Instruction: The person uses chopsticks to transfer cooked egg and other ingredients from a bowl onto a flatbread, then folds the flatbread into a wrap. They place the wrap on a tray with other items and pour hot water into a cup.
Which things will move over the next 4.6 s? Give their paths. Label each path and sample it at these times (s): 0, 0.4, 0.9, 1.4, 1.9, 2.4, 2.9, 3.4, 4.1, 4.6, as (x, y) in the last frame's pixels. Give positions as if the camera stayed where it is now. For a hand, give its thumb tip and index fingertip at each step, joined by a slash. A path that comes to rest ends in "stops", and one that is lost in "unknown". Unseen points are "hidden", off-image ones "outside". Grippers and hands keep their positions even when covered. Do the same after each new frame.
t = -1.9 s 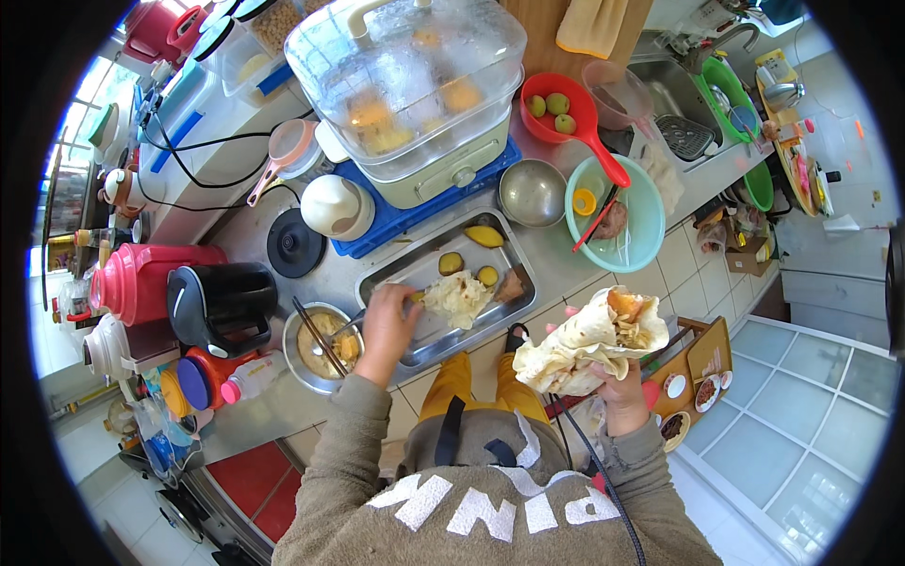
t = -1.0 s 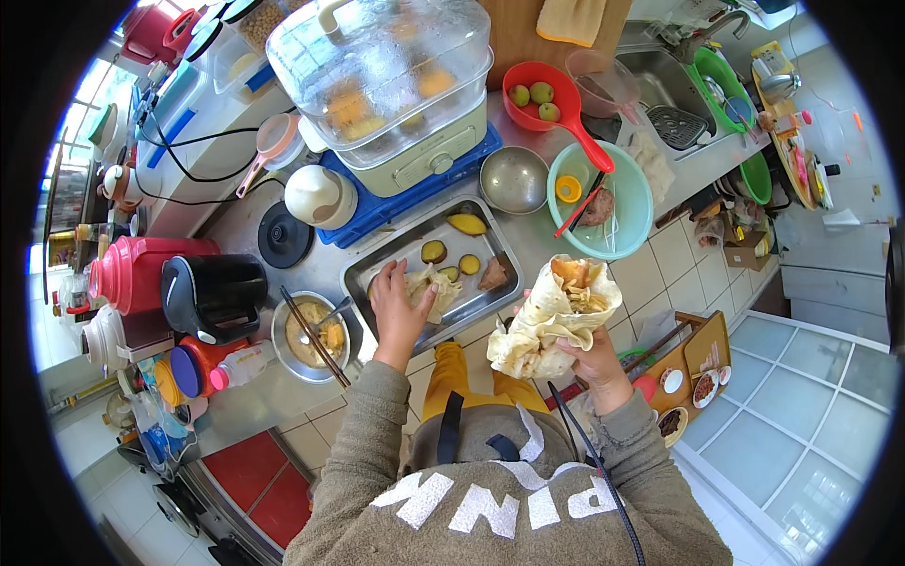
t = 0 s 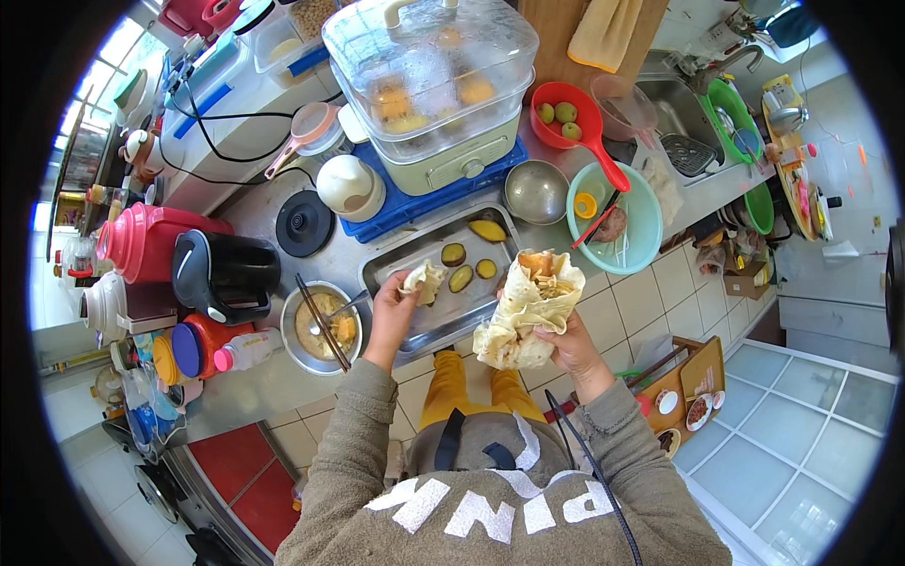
large filled flatbread wrap: (530, 308) (515, 311) (532, 314) (519, 318) (502, 318) (500, 320) (508, 322) (460, 324) (376, 340) (293, 381)
torn piece of flatbread: (423, 282) (411, 279) (415, 286) (300, 332) (325, 343) (333, 315) (339, 309) (329, 321) stops
left hand: (419, 284)/(417, 272) (406, 285)/(404, 271) (410, 297)/(404, 276) (297, 345)/(286, 325) (306, 345)/(306, 337) (317, 312)/(310, 308) (341, 322)/(328, 310) (410, 383)/(392, 291) (394, 371)/(377, 307) (308, 394)/(289, 371)
right hand: (533, 330)/(531, 292) (518, 333)/(516, 296) (535, 336)/(533, 293) (526, 342)/(521, 289) (508, 342)/(502, 292) (505, 344)/(501, 296) (509, 347)/(507, 305) (468, 353)/(459, 299) (389, 366)/(372, 321) (351, 355)/(349, 330)

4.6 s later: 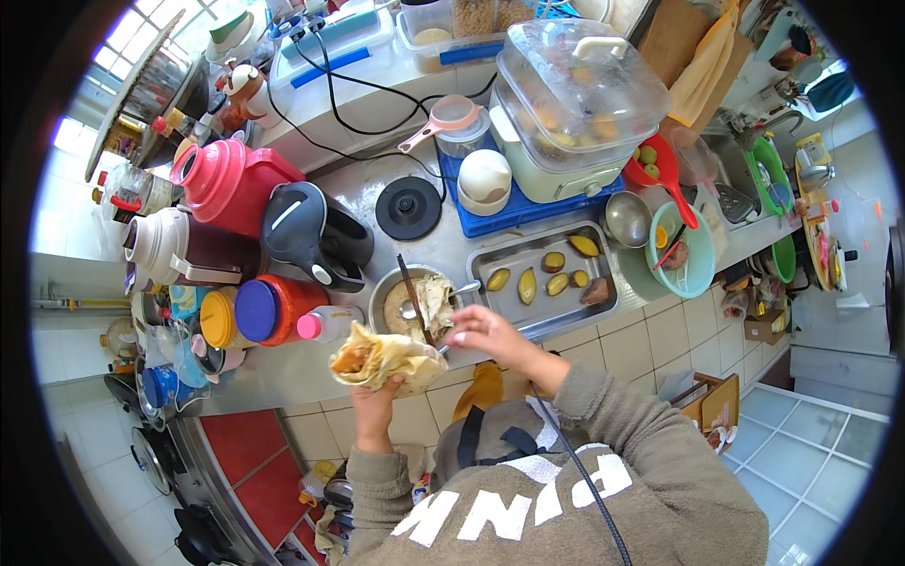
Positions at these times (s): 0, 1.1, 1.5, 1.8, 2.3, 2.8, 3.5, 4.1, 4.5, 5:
large filled flatbread wrap: (385, 361) (451, 318) (691, 295) (778, 320) (807, 364) (799, 386) (774, 409) (766, 412) (747, 434) (743, 447)
steel bowl with egg: (414, 308) (468, 318) (623, 313) (714, 342) (759, 396) (737, 405) stops
pair of dark chopsticks: (416, 301) (493, 324) (662, 327) (737, 354) (769, 402) (740, 408) stops
metal spoon: (444, 296) (557, 299) (712, 338) (762, 378) (775, 421) (745, 412) (734, 420) stops
left hand: (400, 375)/(381, 350) (443, 328)/(419, 282) (659, 293)/(642, 254) (760, 317)/(755, 292) (798, 364)/(800, 350) (791, 384)/(788, 376) (767, 404)/(765, 395) (759, 407)/(760, 399) (737, 431)/(739, 426) (735, 450)/(737, 441)
right hand: (457, 340)/(450, 317) (510, 339)/(507, 326) (637, 352)/(639, 341) (710, 377)/(709, 377) (748, 415)/(747, 414) (723, 415)/(722, 417) (716, 414)/(712, 414) (694, 454)/(693, 456) (737, 442)/(744, 449) (731, 452)/(734, 449)

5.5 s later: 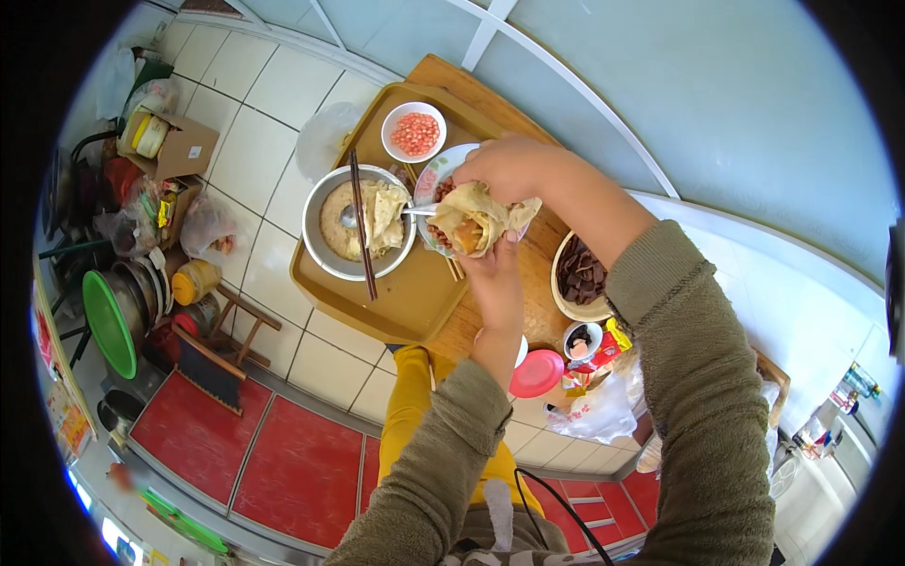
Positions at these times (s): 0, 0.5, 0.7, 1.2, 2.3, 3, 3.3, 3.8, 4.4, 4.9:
white cup with red pattern: (518, 350) (518, 350) (518, 350) (518, 350) (518, 350) (518, 350) (501, 338) (457, 383) outside outside
left hand: (511, 233)/(470, 214) (488, 252)/(479, 244) (486, 252)/(487, 253) (478, 265)/(476, 269) (346, 465)/(350, 464) (388, 522)/(394, 520) (448, 547)/(450, 543) (471, 550)/(467, 543) outside outside
right hand: (494, 188)/(464, 187) (462, 205)/(457, 204) (459, 203)/(454, 201) (458, 199)/(451, 193) (531, 413)/(531, 397) (545, 402)/(542, 393) (523, 333)/(526, 305) (484, 354)/(471, 331) outside outside

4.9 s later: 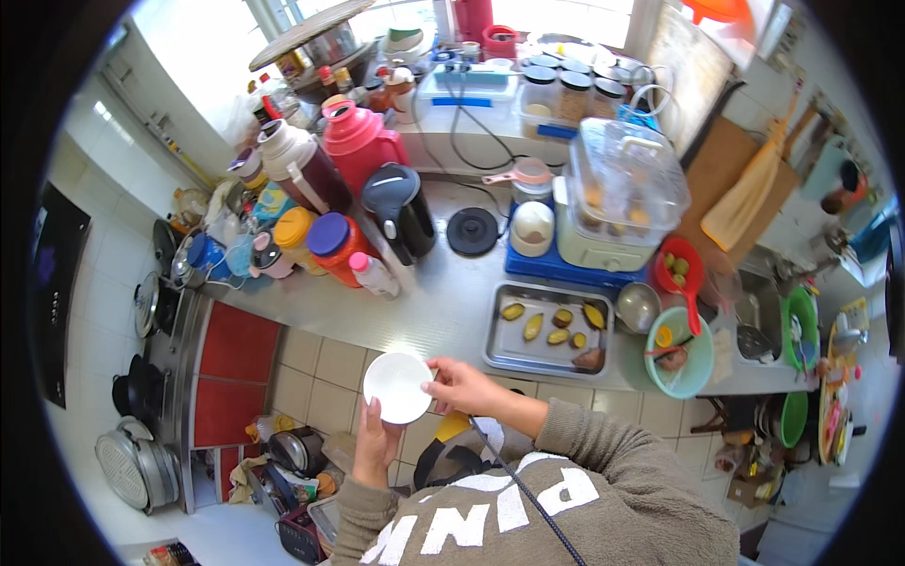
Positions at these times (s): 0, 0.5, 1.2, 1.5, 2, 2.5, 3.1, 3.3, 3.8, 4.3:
white cup with red pattern: (399, 388) (263, 355) (205, 297) (203, 272) (214, 217) (215, 209) (201, 214) (202, 221) (206, 225) (209, 226)
cream and maroon thermos: (301, 167) (301, 167) (301, 167) (301, 167) (304, 164) (287, 153) (215, 180) (208, 187) stops
small round thermos stopper: (269, 129) (269, 129) (306, 98) (355, 105) (341, 107) (341, 107) hidden hidden hidden hidden
left hand: (372, 395)/(387, 372) (251, 369)/(275, 353) (199, 309)/(219, 302) (197, 284)/(218, 280) (205, 228)/(228, 228) (207, 216)/(223, 213) (190, 220)/(205, 217) (191, 226)/(205, 223) (194, 229)/(208, 226) (199, 230)/(210, 225)
right hand: (423, 384)/(421, 370) (309, 214)/(307, 207) (303, 102)/(320, 88) (357, 112)/(369, 98) (312, 185)/(324, 186) (303, 147)/(306, 159) (216, 168)/(231, 159) (209, 176)/(222, 165) (203, 184)/(216, 171) (204, 184)/(216, 171)

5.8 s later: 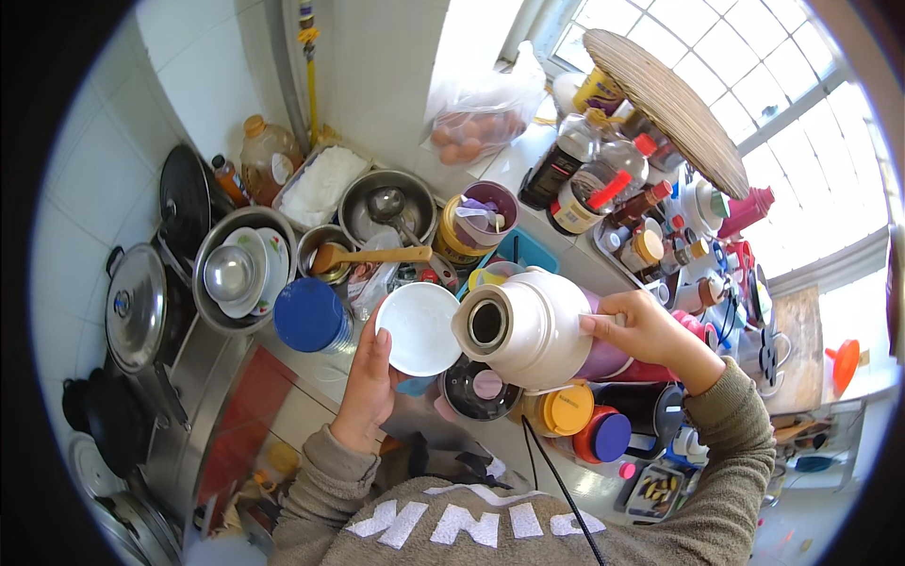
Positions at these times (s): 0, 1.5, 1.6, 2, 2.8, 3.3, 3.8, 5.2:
white cup with red pattern: (420, 328) (476, 336) (482, 338) (495, 378) (543, 440) (605, 499) (650, 530) (680, 539)
cream and maroon thermos: (537, 331) (608, 324) stops
small round thermos stopper: hidden (710, 339) (707, 338) (681, 310) (665, 302) stops
left hand: (380, 326)/(391, 301) (447, 328)/(455, 314) (457, 330)/(465, 317) (471, 376)/(477, 354) (531, 439)/(534, 415) (612, 491)/(603, 473) (655, 522)/(645, 517) (659, 513)/(653, 513)
right hand: (583, 325)/(606, 334) (701, 348)/(706, 345) (702, 341)/(710, 337) (682, 310)/(691, 296) (672, 445)/(683, 420) (613, 529)/(615, 492) (653, 550)/(657, 527) (679, 554)/(679, 539)

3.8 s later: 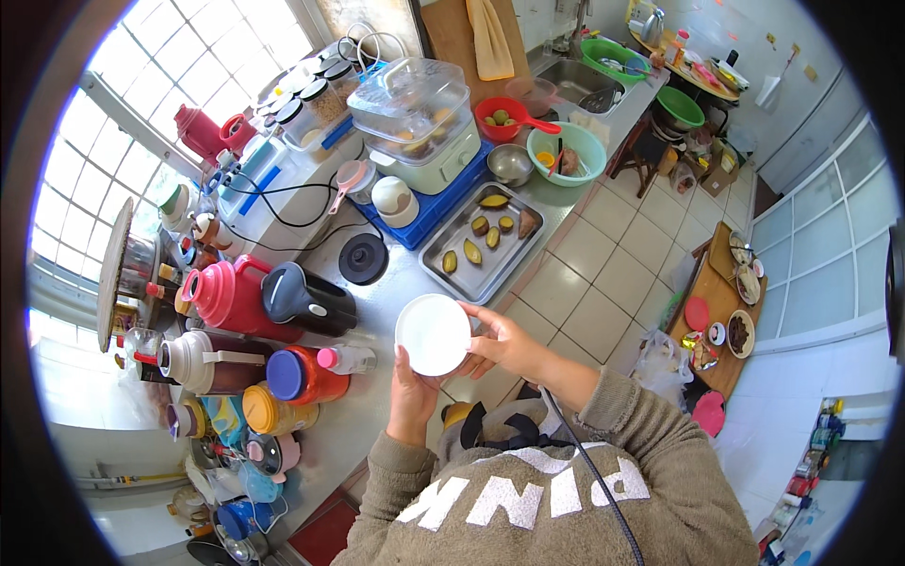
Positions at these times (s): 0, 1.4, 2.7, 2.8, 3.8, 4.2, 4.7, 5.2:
white cup with red pattern: (433, 335) (537, 238) (731, 192) (734, 192) (722, 268) (712, 271) (710, 272) (723, 269)
left hand: (393, 344)/(424, 326) (460, 280)/(476, 274) (665, 147)/(667, 158) (669, 147)/(670, 158) (704, 185)/(702, 191) (700, 193)/(697, 199) stops
right hand: (464, 343)/(458, 305) (568, 244)/(556, 225) (738, 204)/(734, 205) (741, 205)/(738, 206) (723, 272)/(723, 277) (714, 276)/(714, 282) (712, 275)/(711, 284) (723, 253)/(723, 260)

